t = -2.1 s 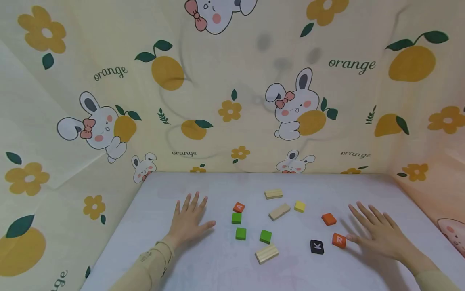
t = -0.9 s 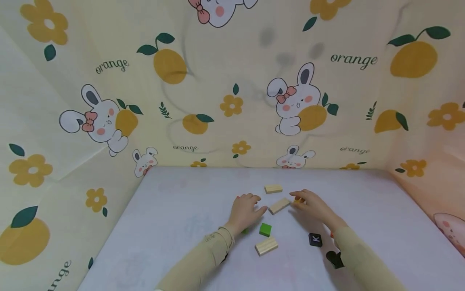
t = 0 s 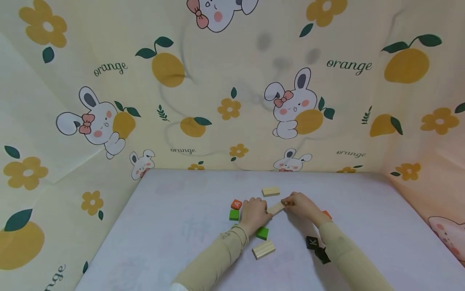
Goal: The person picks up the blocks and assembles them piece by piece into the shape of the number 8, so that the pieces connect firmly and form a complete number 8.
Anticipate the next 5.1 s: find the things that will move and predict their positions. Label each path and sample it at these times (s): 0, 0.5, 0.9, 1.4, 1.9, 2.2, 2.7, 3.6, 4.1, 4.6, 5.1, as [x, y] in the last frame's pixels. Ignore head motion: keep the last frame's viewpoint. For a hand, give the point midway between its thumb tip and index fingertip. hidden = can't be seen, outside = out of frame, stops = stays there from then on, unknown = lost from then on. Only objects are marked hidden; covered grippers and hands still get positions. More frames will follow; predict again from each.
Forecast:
plain wooden block: [275, 209] [276, 209] [276, 210] [275, 215] [275, 218] stops
black K block: [312, 242] [312, 242] [312, 242] [312, 242] [312, 242] [312, 242] [312, 242] [312, 243] [312, 243] [309, 240] [303, 233]
right hand: [288, 205] [288, 206] [289, 210] [289, 215] [290, 219] [290, 220] [294, 217] [317, 243] [319, 244] [316, 242] [309, 236]

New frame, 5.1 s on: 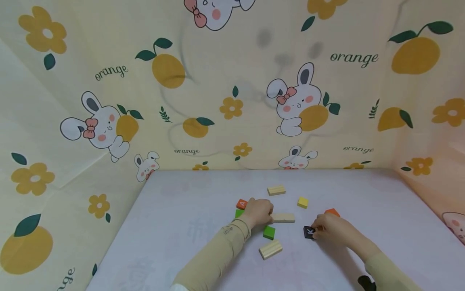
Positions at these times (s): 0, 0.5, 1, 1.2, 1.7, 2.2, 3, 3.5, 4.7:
black K block: [310, 232] [303, 228] [300, 225] stops
yellow block: [302, 202] [302, 202] [302, 202] [302, 202] [302, 202] [302, 202] [302, 202] [301, 203] [295, 208]
right hand: [316, 235] [310, 229] [307, 227] [307, 228] [307, 225] [309, 209] [310, 205] [309, 204] [304, 210]

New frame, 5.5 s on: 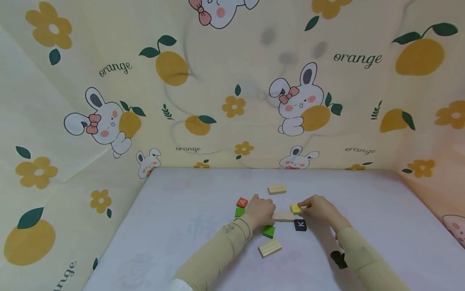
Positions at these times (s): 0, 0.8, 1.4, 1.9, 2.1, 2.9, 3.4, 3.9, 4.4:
orange A block: [242, 202] [242, 202] [242, 202] [243, 203] [243, 203] [253, 204] [266, 208] stops
left hand: [275, 218] [268, 203] [251, 200] [245, 200] [245, 200] [255, 205] [266, 210] stops

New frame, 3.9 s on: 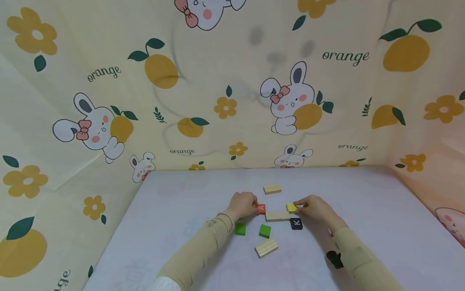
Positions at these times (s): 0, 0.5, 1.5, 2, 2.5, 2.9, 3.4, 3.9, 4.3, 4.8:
left hand: [261, 210] [261, 207] [247, 224] [258, 227] [265, 231] [264, 230] [262, 228] stops

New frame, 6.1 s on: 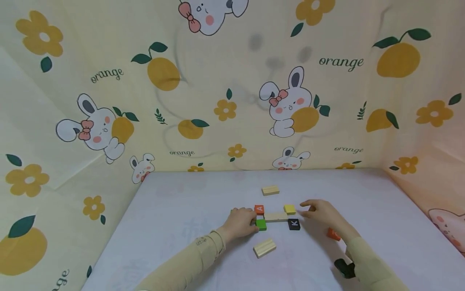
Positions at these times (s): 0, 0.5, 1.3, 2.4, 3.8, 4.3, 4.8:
orange R block: [333, 234] [333, 234] [335, 234] [309, 236] [293, 237] stops
right hand: [305, 211] [330, 226] [342, 233] [315, 237] [300, 239] stops

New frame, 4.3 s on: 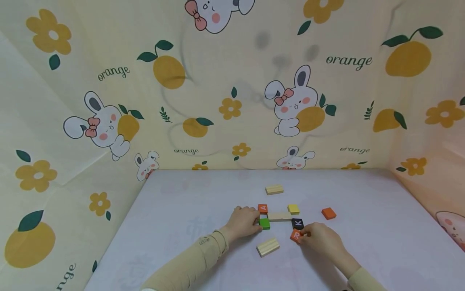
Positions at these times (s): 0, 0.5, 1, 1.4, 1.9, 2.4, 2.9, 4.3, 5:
green block: hidden hidden hidden [243, 228] [243, 229] [245, 230] [250, 232] [272, 244] [272, 240]
striped wooden block: [268, 247] [268, 247] [268, 247] [268, 247] [268, 247] [268, 247] [268, 247] [277, 261] [276, 260]
left hand: [263, 226] [264, 224] [257, 224] [249, 226] [248, 228] [249, 230] [254, 233] [277, 246] [276, 241]

